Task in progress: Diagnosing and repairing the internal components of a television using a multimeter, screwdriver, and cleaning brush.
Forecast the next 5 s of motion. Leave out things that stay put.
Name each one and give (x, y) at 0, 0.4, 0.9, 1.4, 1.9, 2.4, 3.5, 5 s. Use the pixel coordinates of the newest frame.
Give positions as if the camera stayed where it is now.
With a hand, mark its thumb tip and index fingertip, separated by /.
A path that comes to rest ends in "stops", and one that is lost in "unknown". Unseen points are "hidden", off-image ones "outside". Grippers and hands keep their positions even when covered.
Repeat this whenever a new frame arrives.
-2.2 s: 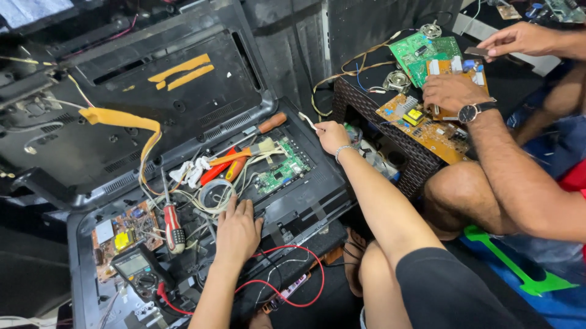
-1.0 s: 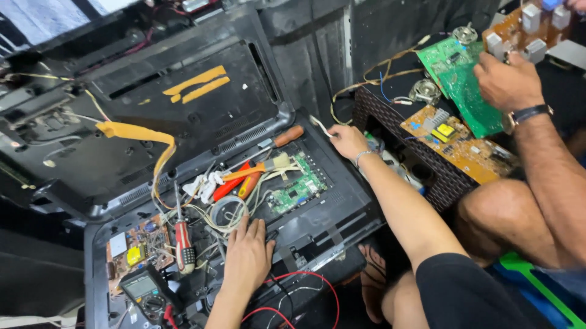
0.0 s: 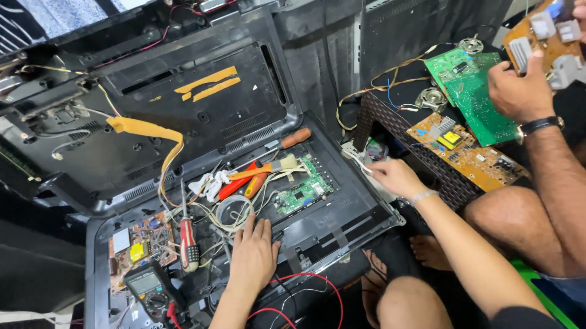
white and pink toothbrush: (365, 167) (319, 120) (350, 171) (385, 213) (383, 218) (397, 219) (402, 219) (400, 223)
right hand: (376, 175)/(370, 169) (324, 125)/(320, 120) (363, 181)/(354, 174) (401, 225)/(393, 217) (398, 234)/(387, 222) (413, 238)/(402, 224) (409, 229)/(401, 216) (407, 237)/(398, 223)

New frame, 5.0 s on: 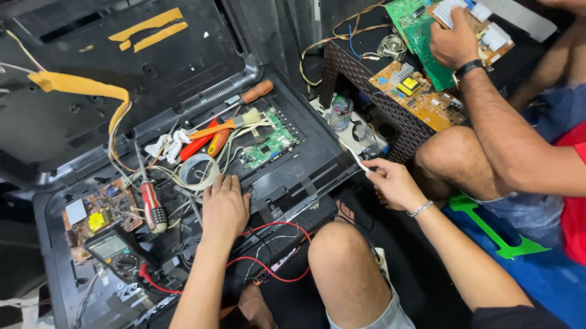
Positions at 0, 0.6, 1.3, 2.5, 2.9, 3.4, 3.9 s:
white and pink toothbrush: (363, 165) (324, 118) (308, 95) (287, 108) (266, 144) (267, 173) (264, 172)
black multimeter probe: (195, 209) (195, 209) (195, 209) (210, 202) (187, 203) (170, 193) (150, 199)
left hand: (249, 196)/(234, 176) (248, 197)/(233, 176) (248, 197)/(235, 175) (233, 196)/(231, 194) (205, 192)/(208, 185) (188, 188)/(191, 183) (173, 192)/(176, 188)
right hand: (369, 177)/(361, 166) (332, 125)/(324, 119) (318, 103)/(312, 99) (292, 114)/(290, 110) (284, 146)/(282, 143) (282, 169)/(283, 166) (276, 169)/(281, 165)

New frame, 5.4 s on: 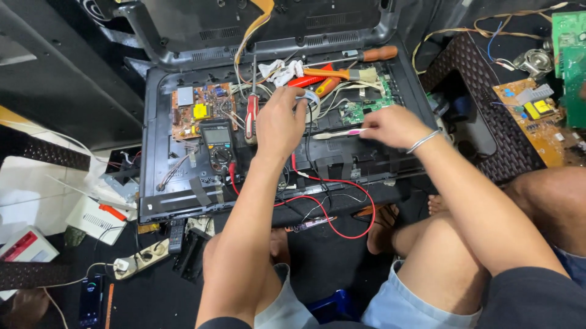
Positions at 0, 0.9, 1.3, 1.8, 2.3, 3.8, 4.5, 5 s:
white and pink toothbrush: (349, 133) (394, 129) (401, 127) (404, 123) (380, 133) (348, 147) (398, 131) (405, 127)
black multimeter probe: (290, 96) (302, 113) (303, 116) (302, 117) (283, 117) (275, 77) (296, 83) (297, 89)
left hand: (302, 102)/(303, 95) (310, 127)/(309, 110) (313, 131)/(308, 114) (313, 131)/(307, 114) (289, 139)/(281, 121) (288, 118)/(292, 111) (303, 122)/(307, 117) (304, 123)/(307, 118)
right hand: (363, 135)/(368, 133) (406, 134)/(414, 135) (416, 132)/(419, 130) (416, 128)/(422, 127) (392, 136)/(399, 138) (365, 146)/(372, 147) (407, 128)/(423, 134) (413, 127)/(427, 130)

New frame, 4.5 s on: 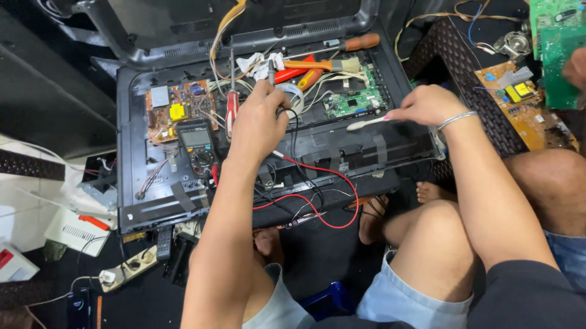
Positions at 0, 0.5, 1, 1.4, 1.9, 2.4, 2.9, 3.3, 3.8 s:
white and pink toothbrush: (379, 120) (383, 117) (421, 105) (417, 105) (420, 69) (394, 85) (387, 80) (393, 90) (393, 90)
black multimeter probe: (272, 76) (274, 82) (276, 81) (275, 83) (274, 91) (267, 90) (241, 82) (242, 88) (240, 81)
red multimeter probe: (276, 153) (276, 153) (276, 153) (276, 153) (276, 153) (276, 153) (276, 153) (269, 146) (338, 84)
left hand: (282, 116)/(286, 111) (284, 117)/(286, 112) (284, 119)/(287, 112) (283, 120)/(286, 114) (282, 124)/(284, 116) (273, 123)/(278, 111) (257, 98)/(261, 81) (254, 87)/(257, 79) (251, 77)/(240, 66)
right hand: (389, 117)/(404, 121) (394, 114)/(408, 118) (434, 103)/(447, 107) (432, 103)/(442, 110) (442, 85)/(437, 82) (405, 103)/(404, 90) (391, 80)/(394, 64) (275, 145)/(281, 140) (331, 75)/(327, 62)

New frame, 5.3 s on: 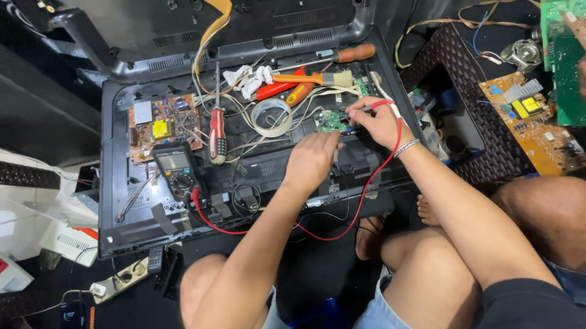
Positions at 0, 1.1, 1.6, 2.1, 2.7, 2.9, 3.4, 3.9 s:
red multimeter probe: (361, 111) (358, 111) (358, 112) (357, 114) (370, 106) (382, 99) (377, 105) (374, 108)
right hand: (348, 115)/(344, 114) (348, 116)/(345, 117) (347, 118)/(345, 120) (346, 119)/(343, 121) (356, 113)/(354, 115) (372, 100)/(369, 103) (367, 109)/(365, 114) (362, 110)/(361, 114)

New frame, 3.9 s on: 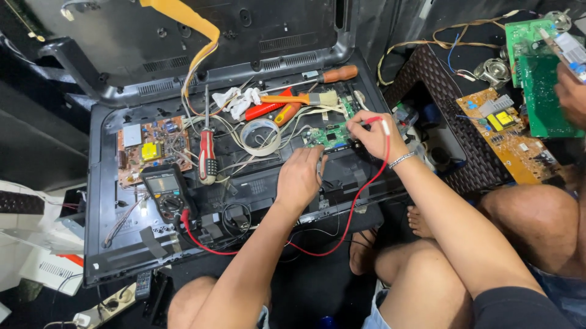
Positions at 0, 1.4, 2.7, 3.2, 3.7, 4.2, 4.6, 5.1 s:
black multimeter probe: (320, 164) (309, 155) (315, 155) (307, 149) stops
red multimeter probe: (362, 124) (340, 117) (335, 121) (339, 122) stops
left hand: (325, 155)/(323, 147) (318, 150)/(315, 142) (321, 148)/(320, 139) (315, 144)/(312, 135) stops
right hand: (350, 127)/(349, 130) (331, 121)/(328, 122) (325, 125)/(324, 127) (330, 125)/(328, 130) stops

